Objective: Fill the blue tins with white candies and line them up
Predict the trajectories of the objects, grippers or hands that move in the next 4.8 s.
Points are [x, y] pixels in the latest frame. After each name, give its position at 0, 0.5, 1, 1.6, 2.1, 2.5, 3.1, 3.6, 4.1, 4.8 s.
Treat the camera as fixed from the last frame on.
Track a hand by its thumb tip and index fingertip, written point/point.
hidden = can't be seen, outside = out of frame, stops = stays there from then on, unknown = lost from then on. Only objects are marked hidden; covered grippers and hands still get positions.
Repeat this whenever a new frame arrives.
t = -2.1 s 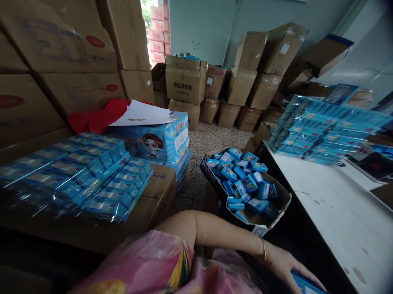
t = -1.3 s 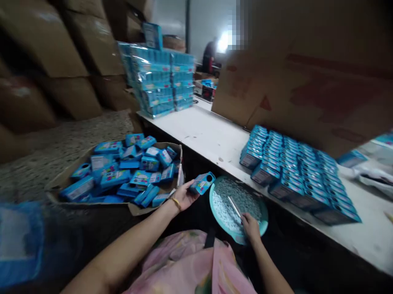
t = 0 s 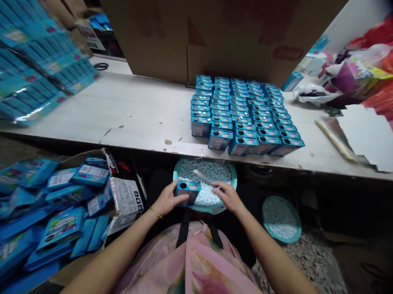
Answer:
blue candy tin: [188, 192] [193, 185] [198, 179] [181, 174] [189, 173] [196, 176] [190, 180] [182, 175] [197, 176] [192, 177]
narrow metal scoop: [205, 179] [210, 176] [214, 174] [206, 178] [211, 172] [206, 175] [205, 183] [209, 174] [207, 176] [205, 180]
right hand: [214, 192]/[211, 188] [227, 169]/[225, 169] [222, 182]/[217, 175] [209, 180]/[206, 178] [222, 177]/[217, 176] [218, 176]/[216, 177] [217, 183]/[212, 183] [223, 179]/[217, 180] [221, 177]/[217, 179] [211, 183]/[207, 182]

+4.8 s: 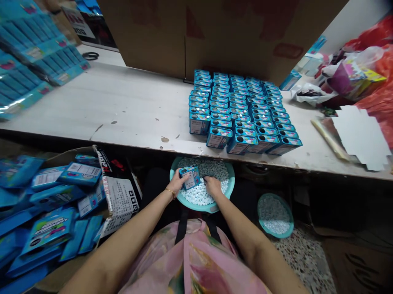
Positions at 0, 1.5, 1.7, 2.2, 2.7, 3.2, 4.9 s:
blue candy tin: [190, 176] [189, 178] [187, 178] [191, 177] [190, 180] [184, 144] [196, 131]
narrow metal scoop: [202, 179] [203, 180] [203, 180] [206, 176] [206, 177] [221, 177] [207, 183]
left hand: [189, 175]/[185, 171] [188, 177]/[184, 172] [185, 177]/[182, 172] [190, 182]/[189, 173] [187, 185]/[192, 176] [182, 151]/[179, 140] [169, 195]/[171, 184]
right hand: [209, 182]/[204, 181] [211, 183]/[208, 182] [208, 180]/[205, 179] [220, 178]/[215, 177] [225, 178]/[218, 178] [235, 181]/[229, 180] [217, 185]/[213, 184]

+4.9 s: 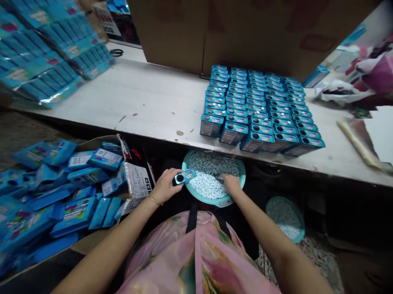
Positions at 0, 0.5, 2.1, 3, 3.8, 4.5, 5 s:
blue candy tin: [184, 177] [186, 165] [200, 166] [211, 169] [197, 167] [208, 170] [197, 167]
narrow metal scoop: [217, 177] [216, 169] [219, 171] [221, 168] [214, 174] [219, 169] [218, 176]
left hand: [183, 183]/[185, 173] [188, 171]/[186, 162] [201, 170]/[200, 162] [209, 175]/[211, 166] [197, 171]/[195, 162] [206, 176]/[207, 166] [198, 170]/[196, 163]
right hand: [227, 180]/[224, 179] [227, 174]/[223, 173] [229, 173]/[223, 171] [232, 167]/[229, 169] [222, 174]/[218, 174] [231, 171]/[227, 172] [228, 178]/[222, 176]

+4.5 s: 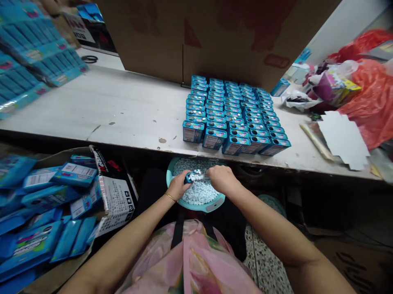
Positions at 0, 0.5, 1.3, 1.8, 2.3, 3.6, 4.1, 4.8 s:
blue candy tin: [192, 177] [181, 176] [185, 175] [189, 175] [175, 172] [181, 175] [176, 164] [195, 134]
narrow metal scoop: [202, 175] [203, 182] [202, 175] [202, 175] [197, 180] [212, 184] [209, 186] [207, 186]
left hand: [191, 183]/[192, 173] [182, 178]/[180, 171] [185, 180]/[185, 171] [187, 182]/[187, 172] [177, 178]/[173, 170] [180, 182]/[178, 171] [176, 169]/[175, 158] [192, 139]/[182, 121]
right hand: [213, 176]/[210, 177] [212, 183]/[207, 182] [215, 176]/[209, 176] [218, 177]/[213, 178] [201, 182]/[199, 183] [226, 181]/[222, 182] [221, 185]/[217, 186] [219, 186]/[215, 187]

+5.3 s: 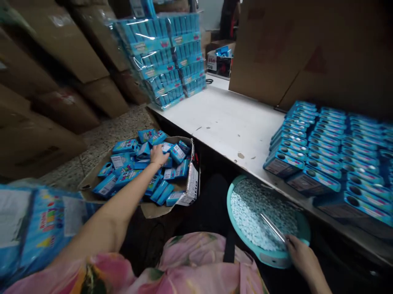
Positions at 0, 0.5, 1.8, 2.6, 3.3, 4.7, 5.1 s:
blue candy tin: [177, 153] [181, 149] [229, 226] [251, 197] [240, 185] stops
narrow metal scoop: [273, 228] [267, 227] [259, 206] [283, 209] [262, 205] [259, 204] [271, 204]
left hand: [173, 153]/[168, 145] [179, 150]/[174, 145] [225, 227]/[236, 217] [249, 204]/[256, 194] [242, 193]/[241, 182] stops
right hand: [288, 240]/[282, 238] [281, 237]/[276, 236] [263, 213]/[257, 209] [311, 226]/[299, 222] [269, 215]/[263, 210] [265, 214]/[259, 208] [286, 216]/[278, 209]

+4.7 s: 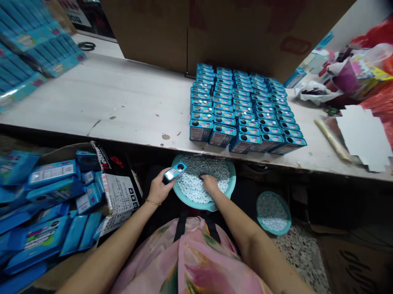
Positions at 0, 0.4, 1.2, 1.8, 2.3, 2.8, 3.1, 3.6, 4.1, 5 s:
blue candy tin: [175, 171] [176, 172] [188, 177] [177, 181] [171, 181] [184, 179] [186, 180] [181, 178] [182, 178] [190, 177]
narrow metal scoop: [200, 176] [205, 172] [206, 173] [201, 184] [204, 173] [201, 175] [203, 175] [216, 181] [214, 179] [210, 176]
left hand: [176, 180]/[172, 170] [176, 179]/[173, 169] [183, 184]/[185, 171] [175, 192]/[172, 178] [172, 190]/[170, 177] [180, 187]/[183, 174] [181, 186]/[184, 174] [179, 185]/[178, 173] [183, 186]/[180, 174] [185, 183]/[188, 172]
right hand: [206, 181]/[201, 180] [217, 175]/[211, 173] [223, 176]/[217, 176] [205, 187]/[200, 186] [216, 178]/[211, 177] [221, 175]/[213, 176] [218, 176]/[214, 176] [231, 180]/[225, 181] unknown

